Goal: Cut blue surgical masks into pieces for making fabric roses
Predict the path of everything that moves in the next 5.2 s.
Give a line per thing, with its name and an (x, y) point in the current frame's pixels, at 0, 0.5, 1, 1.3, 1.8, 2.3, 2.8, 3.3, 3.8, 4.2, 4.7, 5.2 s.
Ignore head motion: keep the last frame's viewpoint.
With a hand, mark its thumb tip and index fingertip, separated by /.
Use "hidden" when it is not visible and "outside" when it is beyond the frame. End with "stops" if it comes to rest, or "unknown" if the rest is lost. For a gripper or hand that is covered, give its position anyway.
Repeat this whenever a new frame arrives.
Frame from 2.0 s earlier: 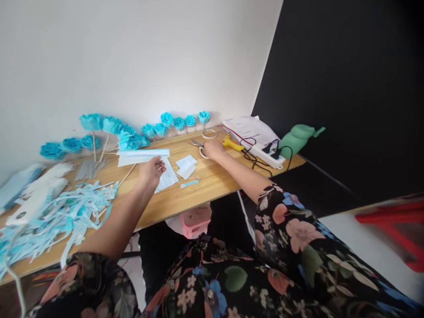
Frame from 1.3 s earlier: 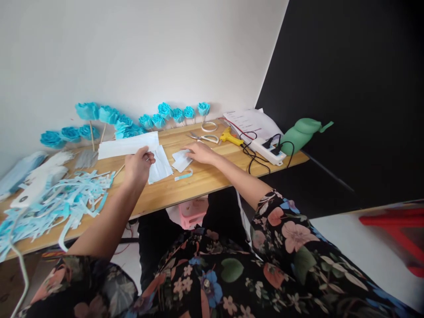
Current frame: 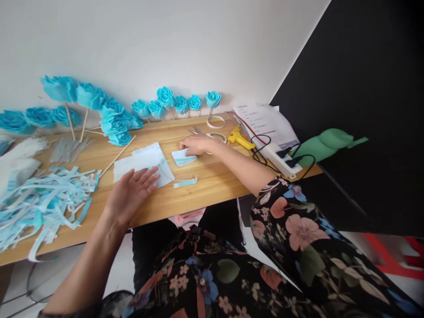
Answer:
stack of small cut mask pieces: (184, 157) (179, 148) (181, 148) (179, 145) (180, 148) (178, 147) (181, 148) (183, 146) (182, 152) (181, 153) (183, 148) (183, 149)
left hand: (139, 172)/(149, 171) (177, 154)/(165, 135) (179, 154)/(178, 147) (178, 152)/(176, 153) (181, 147)/(181, 151) (179, 146)/(183, 147) (182, 147)/(184, 149) (182, 151)/(180, 144) (180, 156)/(181, 146) (178, 151)/(177, 151) (179, 153)/(177, 149) (180, 156)/(180, 146)
right hand: (189, 156)/(182, 152) (183, 149)/(182, 147) (184, 154)/(179, 142) (184, 150)/(179, 137) (185, 148)/(183, 136) (185, 146)/(187, 147) (186, 144)/(187, 140) (185, 149)/(185, 147) (184, 155)/(179, 145) (183, 153)/(177, 146) (185, 152)/(183, 150) (185, 153)/(183, 152)

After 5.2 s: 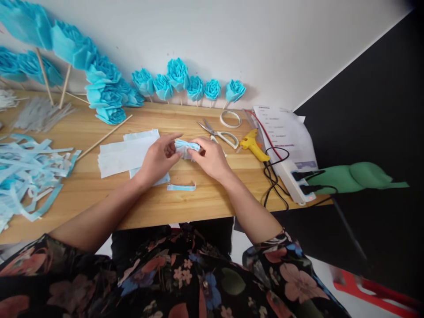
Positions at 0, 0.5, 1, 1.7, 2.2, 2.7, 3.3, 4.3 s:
stack of small cut mask pieces: (187, 148) (181, 151) (183, 145) (187, 147) (182, 160) (187, 159) (179, 160) (180, 161)
left hand: (182, 152)/(183, 140) (181, 146)/(177, 147) (187, 149)/(181, 141) (186, 150)/(183, 146) (170, 145)/(172, 128) (183, 162)/(183, 171) (180, 161)/(183, 161) (182, 155)/(181, 159)
right hand: (188, 150)/(186, 148) (185, 151)/(184, 150) (190, 144)/(189, 145) (197, 137)/(196, 142) (190, 151)/(188, 155) (192, 148)/(185, 146) (187, 156)/(182, 155) (186, 157)/(181, 151)

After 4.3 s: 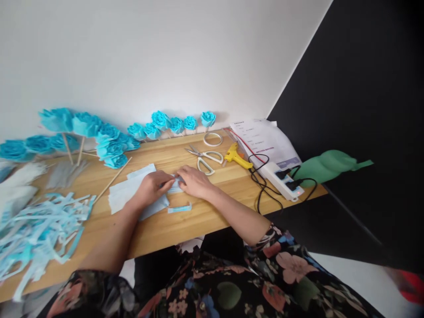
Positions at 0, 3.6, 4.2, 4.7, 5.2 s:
stack of long pleated mask sheets: (128, 190) (128, 190) (131, 190) (134, 186) (121, 163)
stack of small cut mask pieces: (175, 185) (161, 195) stops
left hand: (174, 181)/(175, 184) (177, 185)/(184, 179) (136, 176)/(141, 172) (128, 170)/(134, 163) (128, 184)/(137, 185)
right hand: (180, 181)/(176, 176) (174, 266)/(172, 260) (179, 283)/(176, 282) (151, 173)/(153, 169) (150, 143)/(157, 143)

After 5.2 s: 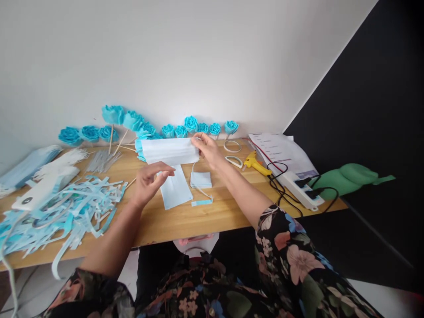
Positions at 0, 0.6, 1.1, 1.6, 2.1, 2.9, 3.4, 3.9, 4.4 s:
stack of long pleated mask sheets: (170, 151) (152, 155) (156, 161) (148, 159) (162, 160) (169, 162) (170, 164) (159, 160) (158, 160)
left hand: (171, 170)/(175, 173) (165, 159)/(171, 173) (175, 165)/(172, 176) (171, 165)/(168, 177) (166, 162)/(169, 165) (160, 158)/(165, 155) (173, 165)/(170, 157) (156, 155)/(160, 153) (175, 168)/(172, 173)
right hand: (190, 139)/(193, 141) (185, 147)/(180, 148) (179, 175)/(175, 162) (184, 171)/(177, 168) (185, 161)/(190, 169) (193, 156)/(200, 171) (185, 165)/(194, 175) (183, 167)/(187, 179) (179, 171)/(185, 181)

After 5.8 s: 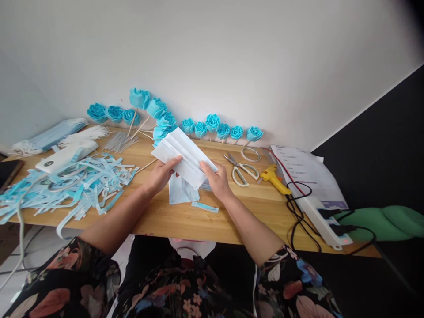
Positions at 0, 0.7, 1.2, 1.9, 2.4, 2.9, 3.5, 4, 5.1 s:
stack of long pleated mask sheets: (184, 158) (180, 157) (172, 151) (166, 147) (184, 159) (185, 158) (185, 160) (183, 159) (177, 154)
left hand: (183, 156)/(178, 160) (182, 157)/(181, 155) (176, 152)/(175, 154) (168, 145)/(171, 149) (186, 155)/(184, 163) (186, 155)/(183, 166) (185, 157)/(184, 165) (182, 153)/(180, 154) unknown
right hand: (201, 161)/(206, 174) (195, 167)/(199, 177) (188, 175)/(194, 186) (198, 164)/(196, 183) (196, 165)/(199, 174) (206, 158)/(207, 170) (198, 164)/(200, 173) (195, 167)/(199, 174) (196, 169)/(192, 175)

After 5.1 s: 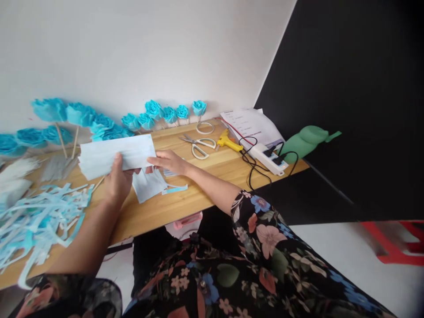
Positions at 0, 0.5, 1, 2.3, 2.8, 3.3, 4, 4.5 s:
stack of long pleated mask sheets: (117, 155) (102, 153) (109, 154) (112, 142) (141, 153) (135, 147) (133, 145) (126, 149)
right hand: (143, 162)/(148, 169) (155, 148)/(149, 136) (161, 134)/(156, 128) (154, 147)/(153, 149) (156, 146)/(157, 145) (160, 139)/(159, 142) (151, 154)/(159, 155) (146, 157)/(149, 157)

